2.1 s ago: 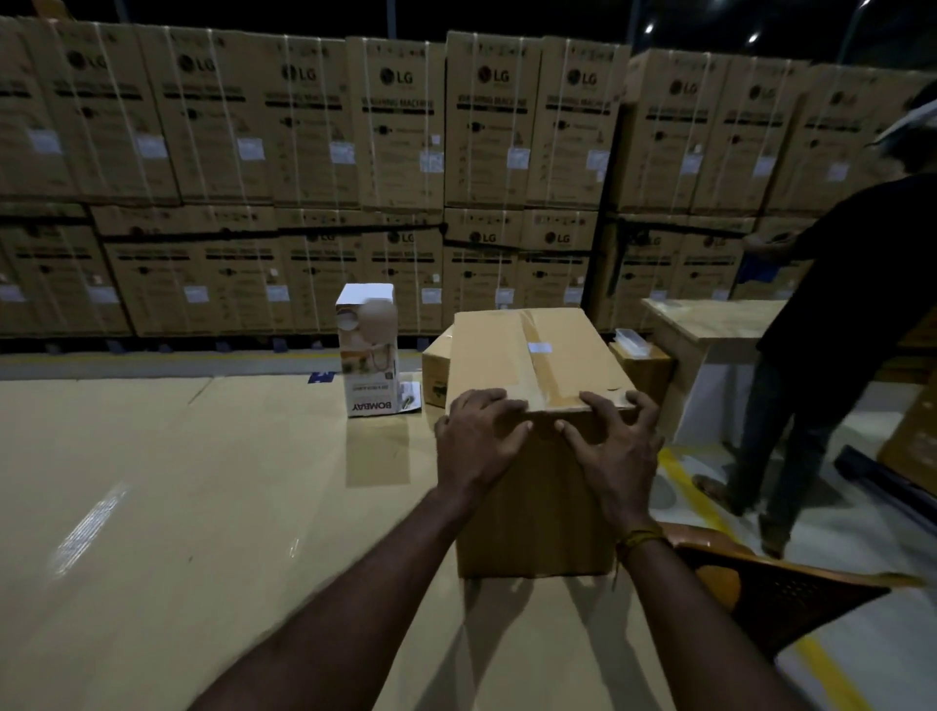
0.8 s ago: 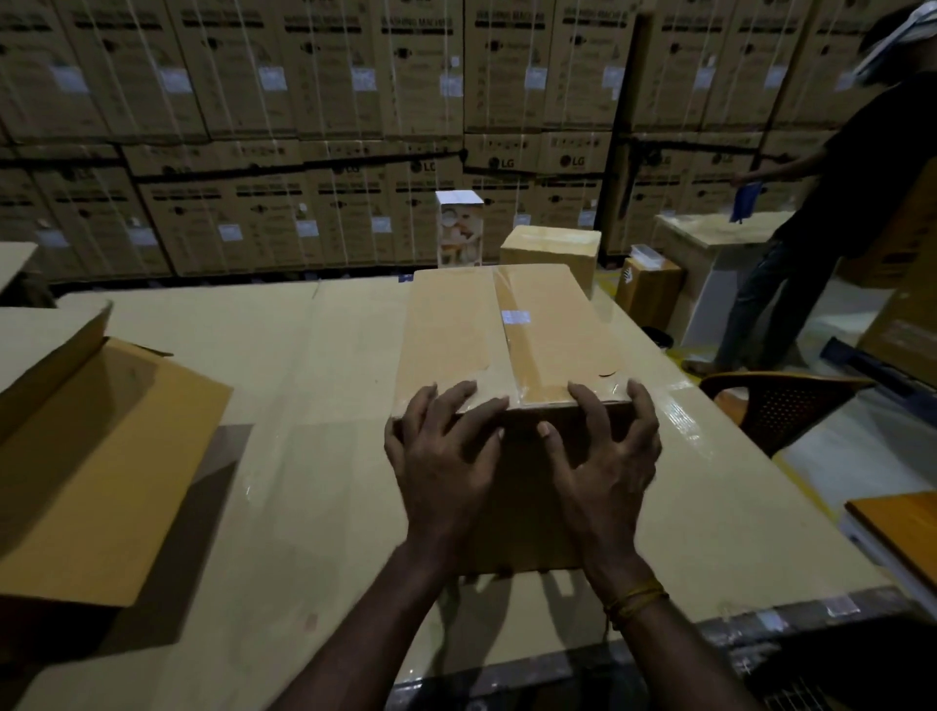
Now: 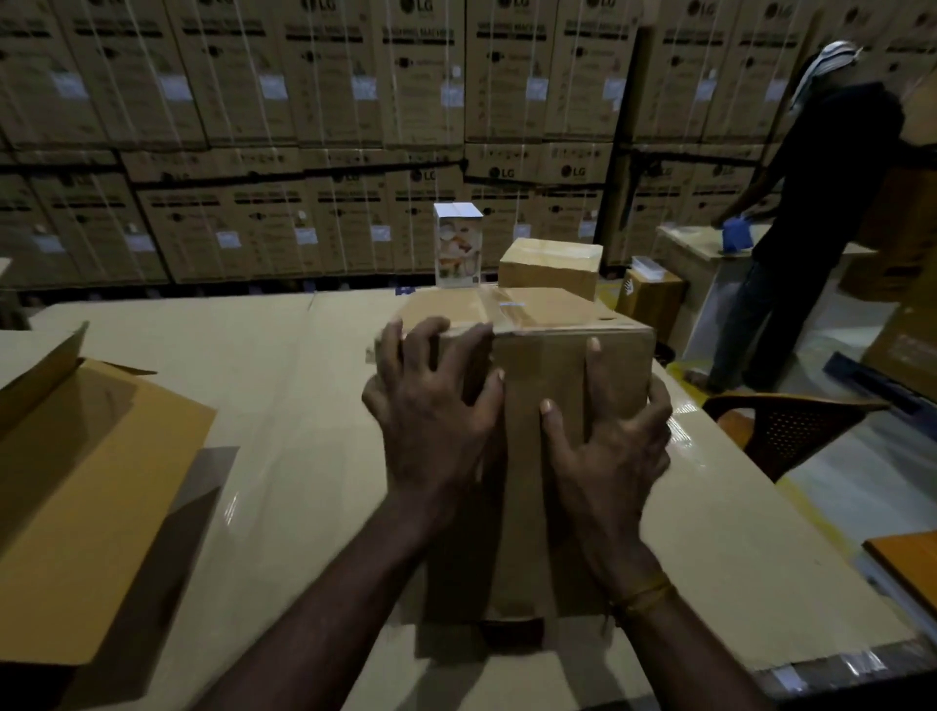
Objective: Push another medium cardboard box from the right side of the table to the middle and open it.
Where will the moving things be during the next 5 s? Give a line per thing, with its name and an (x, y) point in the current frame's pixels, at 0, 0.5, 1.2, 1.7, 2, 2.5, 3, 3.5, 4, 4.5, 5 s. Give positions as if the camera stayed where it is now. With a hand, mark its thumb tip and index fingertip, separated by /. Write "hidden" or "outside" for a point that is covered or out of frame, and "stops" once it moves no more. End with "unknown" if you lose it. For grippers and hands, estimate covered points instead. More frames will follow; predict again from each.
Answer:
medium plain brown cardboard box: (512, 440) (507, 325) (502, 322) (495, 320) (496, 315) (512, 372) (491, 365) (486, 356) (494, 455) (463, 479) (451, 496)
left hand: (495, 374)/(477, 321) (492, 355)/(475, 310) (488, 318)/(471, 299) (476, 306)/(459, 288) (475, 312)/(452, 292) (481, 261)/(449, 247) (467, 280)/(435, 238) (473, 334)/(445, 292) (471, 379)/(437, 359) (461, 441)/(438, 396) (448, 450)/(464, 400)
right hand: (552, 403)/(608, 345) (532, 353)/(553, 309) (540, 321)/(544, 311) (521, 306)/(537, 288) (521, 328)/(570, 288) (544, 272)/(582, 226) (508, 281)/(535, 244) (505, 346)/(527, 307) (492, 368)/(503, 341) (453, 423)/(450, 378) (426, 544)/(450, 417)

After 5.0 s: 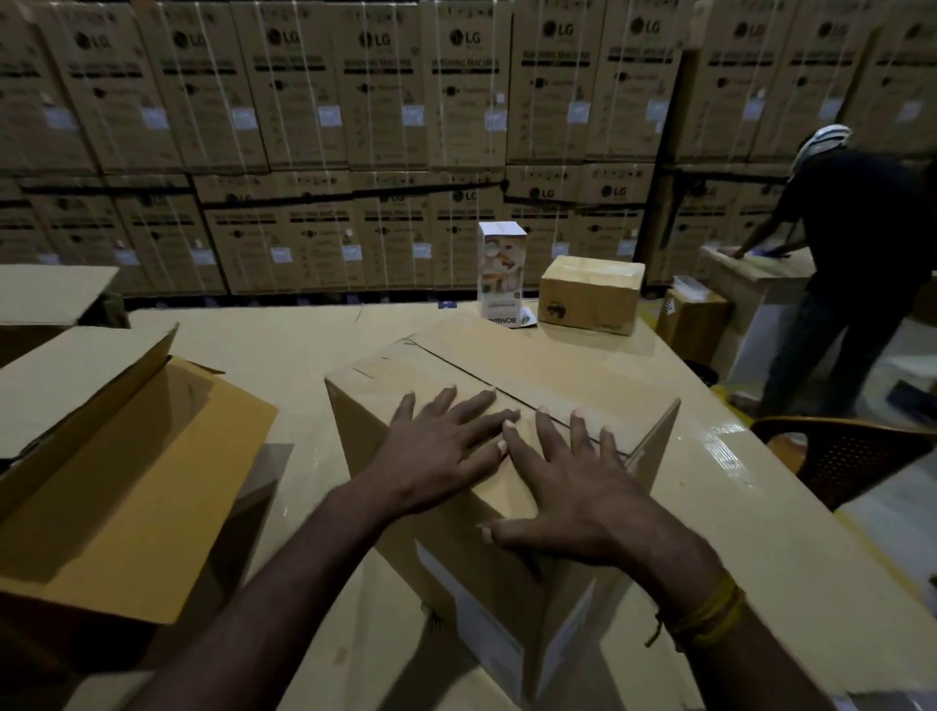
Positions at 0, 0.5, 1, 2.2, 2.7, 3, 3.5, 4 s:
medium plain brown cardboard box: (505, 491) (541, 480) (549, 487) (549, 463) (524, 487) (517, 497) (523, 538) (538, 517)
left hand: (505, 447)/(517, 403) (613, 446)/(589, 399) (562, 392)/(551, 339) (546, 375)/(540, 348) (536, 388)/(532, 342) (534, 390)/(514, 324) (497, 518)/(501, 468) (514, 581)/(526, 505)
right hand: (482, 533)/(504, 418) (648, 507)/(609, 408) (603, 397)/(628, 354) (557, 382)/(564, 340) (559, 389)/(570, 338) (555, 391)/(580, 328) (562, 528)/(568, 473) (536, 619)/(548, 525)

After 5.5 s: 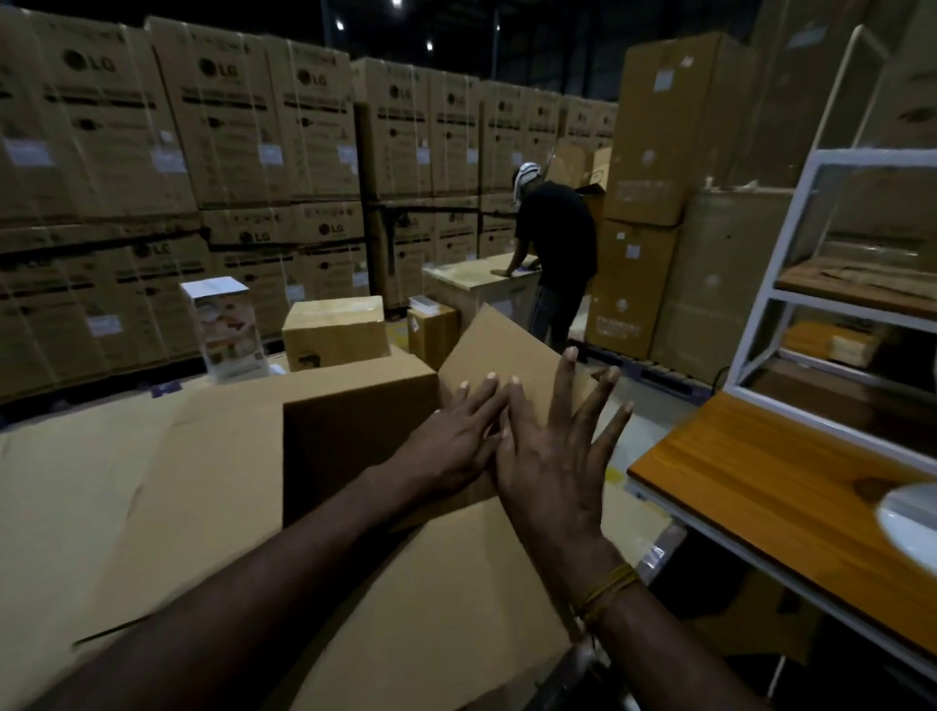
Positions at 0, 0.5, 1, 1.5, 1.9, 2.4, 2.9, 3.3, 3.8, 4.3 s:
medium plain brown cardboard box: (359, 506) (372, 518) (390, 521) (358, 511) (342, 510) (339, 514) (296, 576) (317, 574) (350, 598) outside
left hand: (505, 432)/(511, 381) (505, 438)/(506, 437) (398, 492)/(356, 432) (266, 469)/(204, 398) (183, 564)/(91, 520) (164, 567)/(102, 540) (231, 639)/(237, 562) (245, 648)/(248, 582) (266, 657)/(253, 619) outside
right hand: (513, 433)/(525, 381) (515, 447)/(511, 432) (371, 489)/(353, 433) (219, 489)/(186, 397) (133, 586)/(77, 521) (148, 595)/(91, 538) (267, 577)/(270, 511) (440, 567)/(447, 503) (464, 572)/(467, 543) (479, 690)/(485, 644)

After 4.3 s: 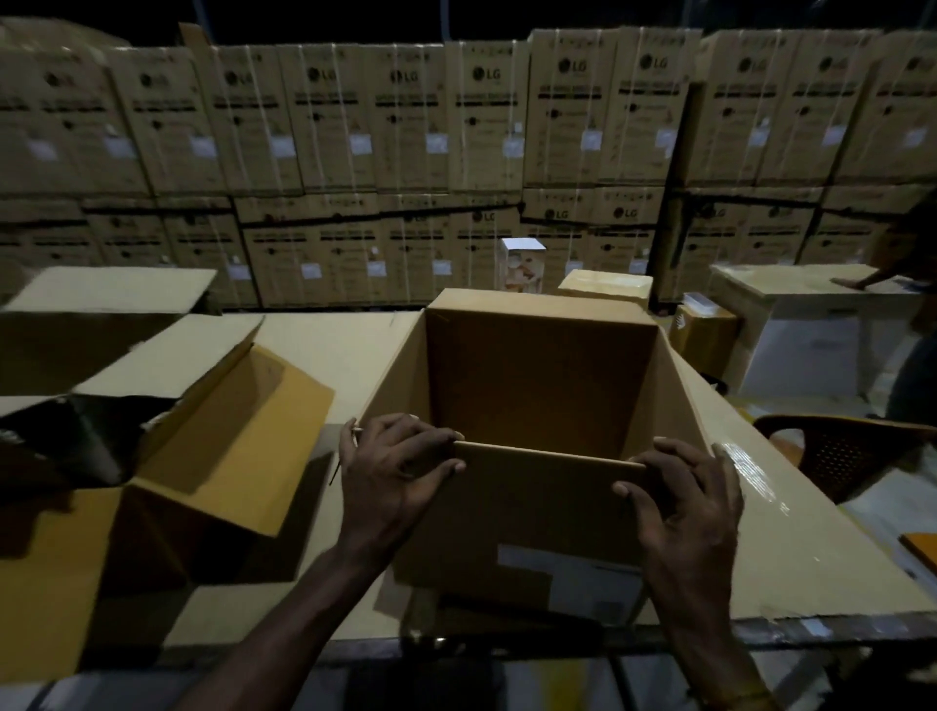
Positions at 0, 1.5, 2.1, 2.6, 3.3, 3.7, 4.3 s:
medium plain brown cardboard box: (530, 454) hidden hidden (157, 262) (190, 317) (198, 339) (195, 338)

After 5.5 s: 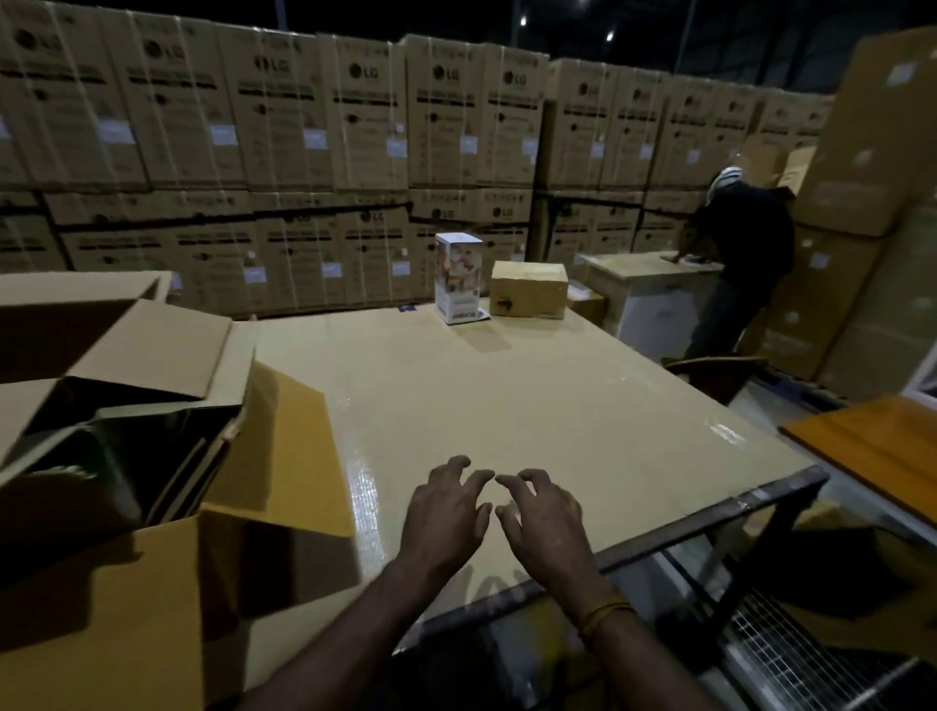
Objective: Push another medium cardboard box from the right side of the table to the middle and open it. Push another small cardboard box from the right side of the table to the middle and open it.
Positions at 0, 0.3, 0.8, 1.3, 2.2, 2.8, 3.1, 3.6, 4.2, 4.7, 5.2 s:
small taped PICO cardboard box: (529, 290) (529, 290) (529, 290) (529, 290) (529, 290) (531, 287) (535, 288) (560, 306) (584, 368) (623, 417) (606, 398)
left hand: (487, 498)/(490, 463) (513, 438)/(513, 412) (537, 389)/(536, 370) (567, 364)/(560, 346) (543, 313)/(539, 298) (521, 287)/(516, 274) (527, 285)/(522, 279) (559, 311)/(554, 306) (593, 383)/(588, 378) (633, 423)/(626, 417) (583, 379)/(568, 363)
right hand: (505, 500)/(503, 470) (540, 439)/(538, 418) (551, 393)/(548, 379) (578, 362)/(572, 349) (551, 314)/(549, 303) (542, 289)/(541, 276) (549, 284)/(547, 279) (584, 314)/(579, 307) (624, 383)/(615, 371) (675, 415)/(660, 406) (644, 357)/(639, 339)

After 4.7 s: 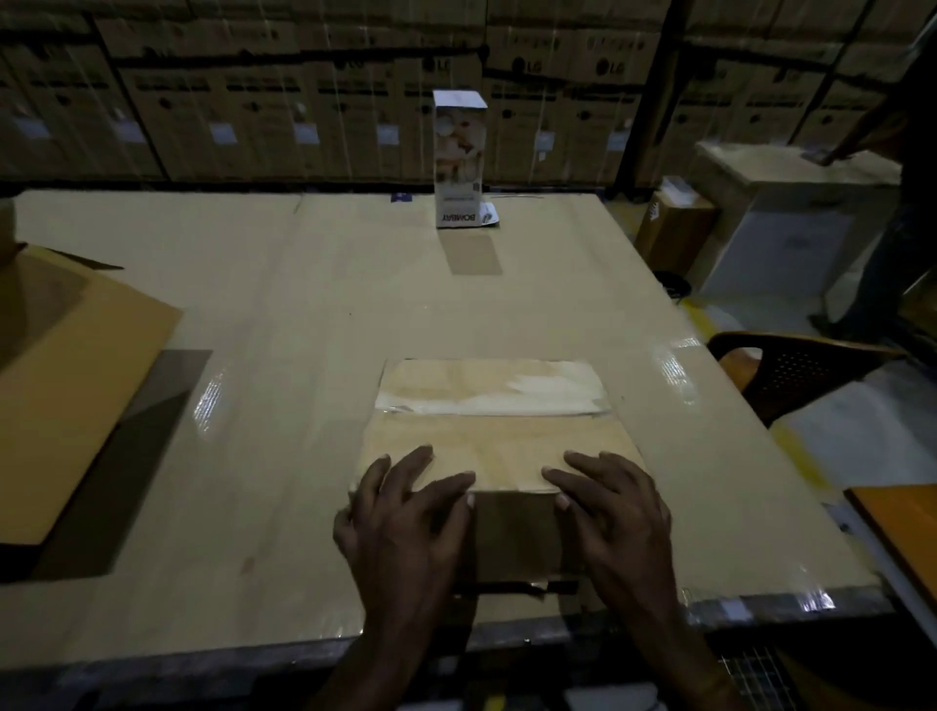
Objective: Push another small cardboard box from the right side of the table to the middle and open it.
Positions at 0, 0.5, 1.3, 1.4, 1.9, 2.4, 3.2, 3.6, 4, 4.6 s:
small taped PICO cardboard box: (498, 462) (502, 414) (497, 380) (498, 396) (498, 434) (493, 402) (493, 376) (490, 362) (488, 384) (489, 376)
left hand: (468, 500)/(470, 480) (439, 388)/(427, 352) (443, 403)/(423, 370) (444, 413)/(423, 382) (441, 373)/(423, 330) (453, 358)/(438, 329) (459, 306)/(467, 273) (483, 285)/(476, 237) (483, 316)/(480, 281) (487, 346)/(481, 296)
right hand: (566, 498)/(549, 471) (579, 364)/(585, 328) (577, 402)/(603, 368) (580, 413)/(606, 380) (578, 363)/(609, 322) (545, 354)/(568, 322) (525, 303)/(537, 261) (501, 301)/(517, 241) (500, 323)/(503, 277) (493, 355)/(501, 304)

